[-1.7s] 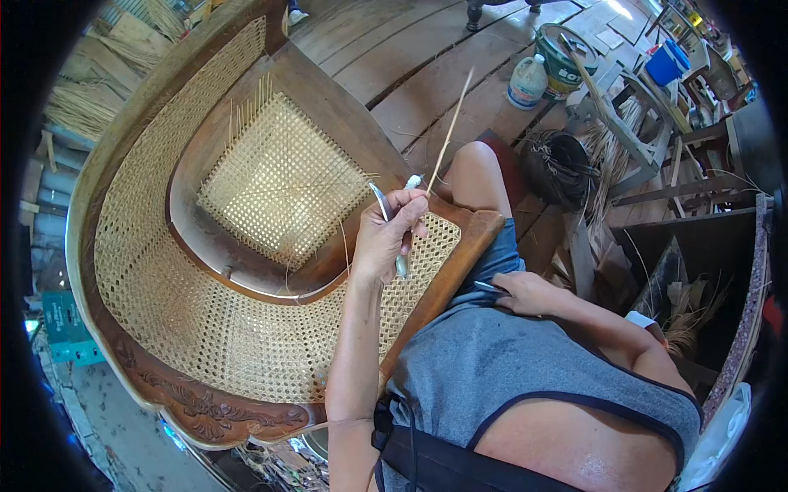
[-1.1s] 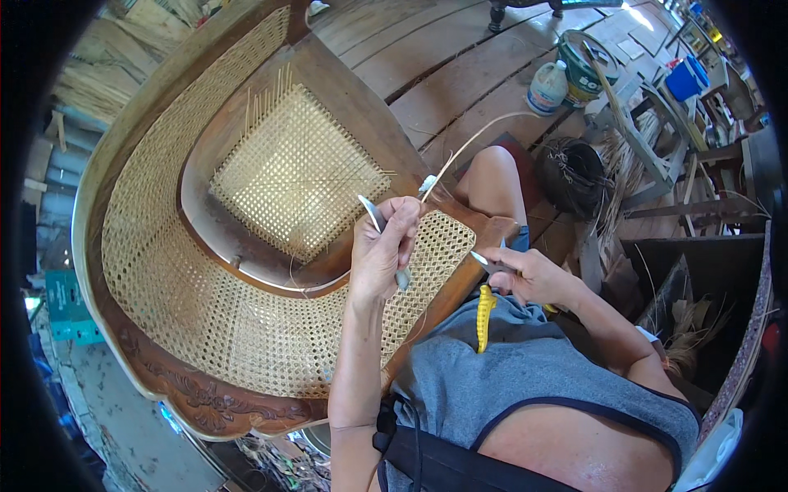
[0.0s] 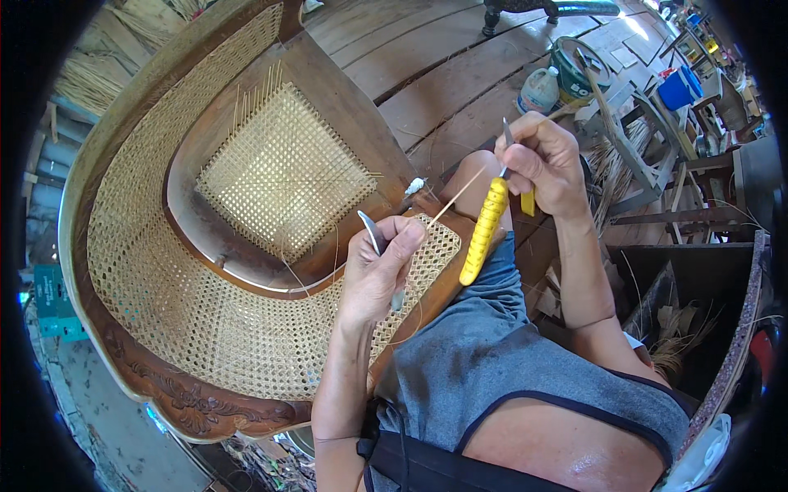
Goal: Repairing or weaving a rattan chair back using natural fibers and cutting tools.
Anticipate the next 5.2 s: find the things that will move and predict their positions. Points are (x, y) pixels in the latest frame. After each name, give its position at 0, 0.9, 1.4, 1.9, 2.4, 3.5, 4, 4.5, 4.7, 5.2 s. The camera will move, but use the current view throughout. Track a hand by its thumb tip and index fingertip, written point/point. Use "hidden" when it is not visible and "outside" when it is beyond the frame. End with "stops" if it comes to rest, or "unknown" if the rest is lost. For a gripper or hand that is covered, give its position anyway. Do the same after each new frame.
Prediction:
yellow-handled cutters: (497, 203) (542, 147) (500, 283) (496, 284) stops
slim metal weaving tool: (382, 252) (335, 280) (330, 283) (357, 260) (356, 212) (337, 254) (306, 228) (283, 208) (258, 199) (257, 199)
long rattan strand: (443, 210) (398, 228) (372, 223) (348, 255) (329, 229) (307, 298) (290, 286) (280, 278) (282, 265) (287, 263)
left hand: (417, 229)/(428, 238) (360, 262)/(364, 261) (356, 264)/(359, 255) (368, 260)/(361, 252) (322, 249)/(325, 244) (290, 449)/(289, 449) (283, 240)/(283, 221) (235, 220)/(237, 222) stops
right hand: (506, 161)/(500, 145) (563, 100)/(551, 97) (477, 308)/(467, 304) (354, 251)/(353, 244) (319, 202)/(327, 206) (313, 281)/(317, 279) (294, 319)/(281, 299) (260, 205)/(271, 208) (256, 199)/(264, 200) (245, 202)/(253, 198)

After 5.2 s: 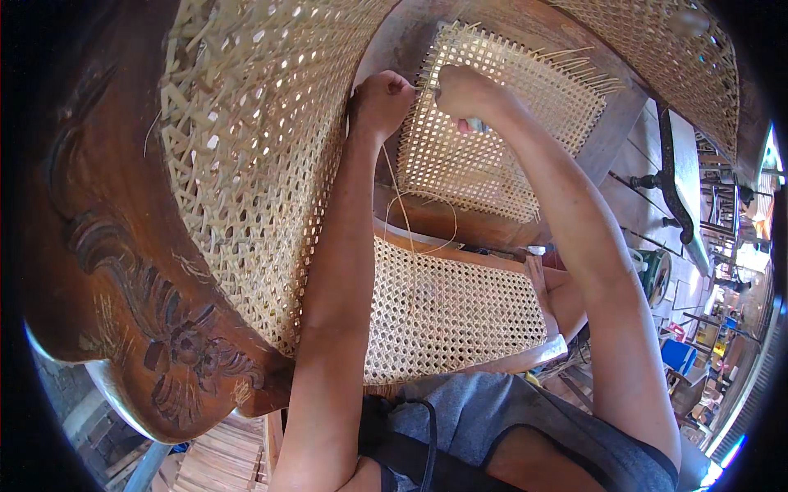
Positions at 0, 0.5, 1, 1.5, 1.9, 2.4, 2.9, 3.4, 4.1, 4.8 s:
slim metal weaving tool: (461, 113) hidden hidden hidden hidden hidden (459, 76) (521, 46) (492, 96) (455, 83)
long rattan strand: (395, 184) (382, 197) (401, 182) (397, 185) (404, 187) (414, 191) (391, 195) (404, 190) (411, 198) (408, 199)
left hand: (407, 89)/(402, 91) (412, 90)/(406, 90) (435, 78)/(439, 80) (422, 82)/(416, 85) (434, 91)/(427, 86) (424, 90)/(417, 88) (396, 98)/(391, 102) (408, 99)/(399, 100) (441, 70)/(439, 66) (415, 82)/(412, 82)
right hand: (450, 100)/(454, 104) (455, 91)/(468, 100) (462, 79)/(479, 90) (454, 90)/(452, 88) (448, 89)/(464, 94) (495, 71)/(511, 89) (453, 87)/(466, 90) (518, 51)/(524, 45) (498, 87)/(501, 87) (466, 84)/(468, 82)

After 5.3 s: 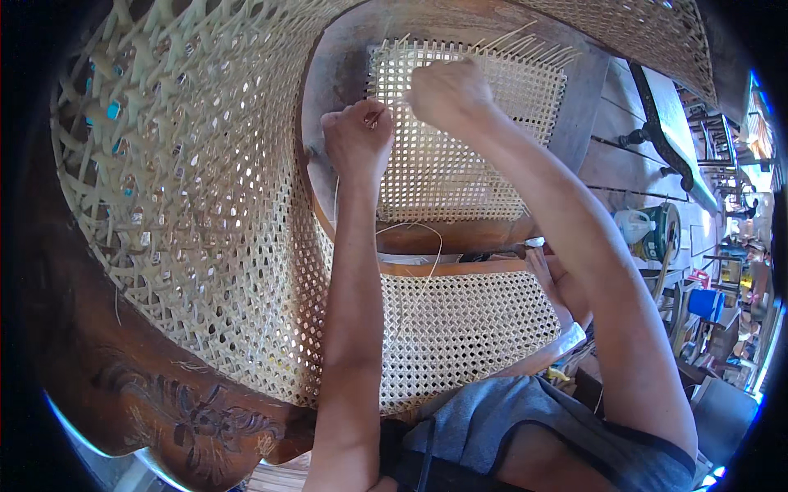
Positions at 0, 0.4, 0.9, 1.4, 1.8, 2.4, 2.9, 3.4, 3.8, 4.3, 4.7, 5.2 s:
slim metal weaving tool: (460, 64) (506, 39) (434, 82) (421, 89) (412, 94) (495, 97) (512, 43) (436, 83) (432, 84) (428, 84) (424, 85) (464, 73)
long rattan strand: (337, 197) (334, 194) (338, 189) (334, 196) (340, 179) (336, 177) (339, 177) (340, 179) (335, 181) (336, 182) (336, 172) (344, 162)
left hand: (385, 112)/(378, 111) (388, 109)/(382, 108) (391, 84)/(392, 83) (381, 95)/(376, 98) (399, 101)/(390, 99) (392, 102)/(389, 100) (399, 104)/(394, 100) (394, 80)/(399, 80) (392, 90)/(387, 93) (396, 87)/(388, 89) (408, 88)/(401, 87) (407, 94)/(404, 89)
right hand: (413, 95)/(435, 93) (478, 41)/(507, 45) (450, 85)/(452, 85) (425, 97)/(423, 94) (417, 89)/(436, 89) (475, 89)/(503, 96) (487, 44)/(496, 33) (455, 87)/(458, 88) (434, 89)/(431, 87) (441, 84)/(440, 82) (443, 90)/(450, 95) (468, 79)/(480, 84)

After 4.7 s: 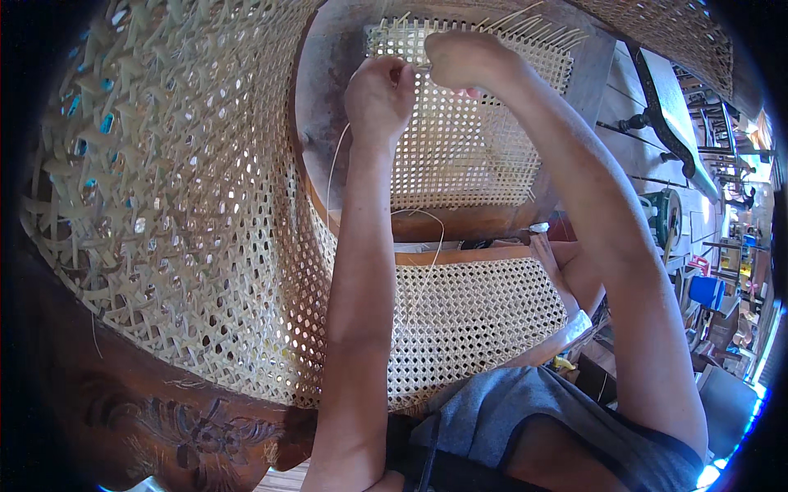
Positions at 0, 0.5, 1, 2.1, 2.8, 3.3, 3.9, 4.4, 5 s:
slim metal weaving tool: (425, 68) (466, 55) (474, 39) (444, 62) (427, 61) (466, 48) (510, 37) (516, 27) (446, 54)
long rattan strand: (335, 160) (343, 149) (336, 156) (339, 157) (335, 160) (343, 141) stops
left hand: (408, 71)/(400, 71) (407, 78)/(404, 72) (401, 74)/(394, 74) (405, 57)/(402, 71) (407, 64)/(398, 71) (419, 69)/(412, 68) (412, 62)/(401, 65) (442, 39)/(441, 34) (414, 56)/(412, 65)
right hand: (445, 72)/(452, 78) (471, 61)/(483, 66) (464, 46)/(476, 43) (466, 69)/(466, 67) (451, 62)/(446, 58) (465, 56)/(492, 63) (486, 30)/(506, 41) (491, 21)/(498, 13) (474, 62)/(467, 61)

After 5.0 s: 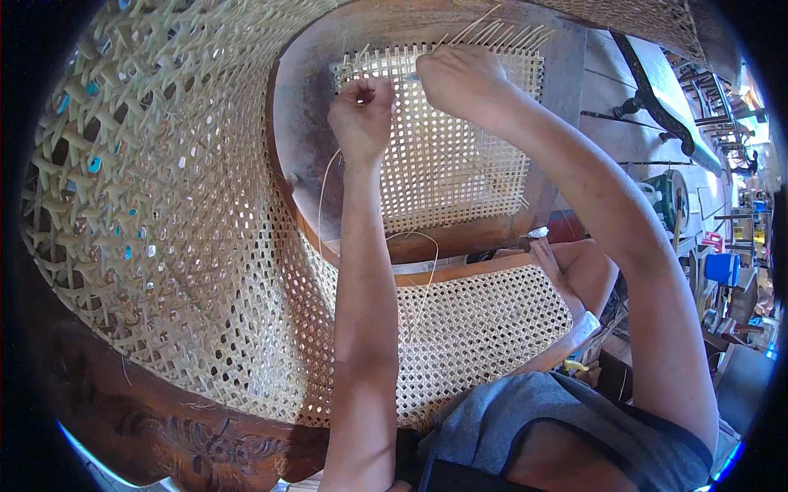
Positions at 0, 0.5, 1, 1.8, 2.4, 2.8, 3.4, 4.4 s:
slim metal weaving tool: (415, 76) (410, 78) (478, 46) (473, 43) (468, 41) (430, 60) hidden hidden
left hand: (386, 82)/(386, 92) (399, 85)/(394, 87) (410, 81)/(401, 74) (398, 79)/(397, 85) (417, 74)/(407, 72) (405, 65)/(408, 77) (416, 69)/(410, 68) (422, 53)/(422, 60)
right hand: (443, 80)/(437, 79) (426, 74)/(431, 70) (452, 46)/(479, 48) (436, 69)/(432, 65) (447, 43)/(477, 48) (449, 62)/(453, 63) (434, 58)/(445, 50) (443, 67)/(454, 67)

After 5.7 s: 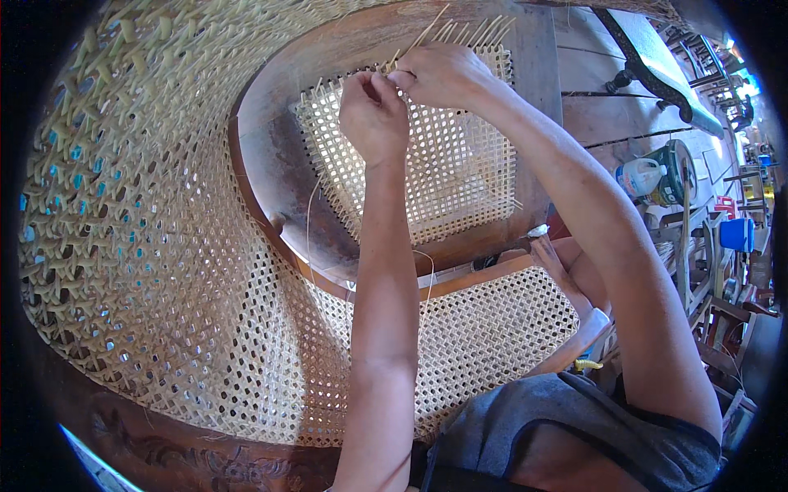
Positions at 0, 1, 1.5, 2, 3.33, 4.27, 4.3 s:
yellow-handled cutters: (587, 365) (587, 365) (587, 365) (587, 365) (587, 365) (549, 314) (519, 290)
slim metal weaving tool: (408, 76) (426, 51) (407, 70) (390, 87) (542, 218) (295, 190) (298, 188)
long rattan strand: (310, 207) (303, 220) (307, 258) (386, 277) (311, 257) (290, 270) (293, 268)
left hand: (376, 75)/(372, 79) (347, 133)/(324, 129) (313, 185)/(305, 191) (326, 182)/(330, 191) (561, 213)/(548, 197) (312, 187)/(318, 193) (314, 186)/(319, 191)
right hand: (398, 77)/(412, 79) (393, 57)/(434, 68) (403, 73)/(428, 83) (388, 100)/(413, 95) (564, 229)/(555, 213) (528, 309)/(518, 294) (498, 289)/(487, 275)

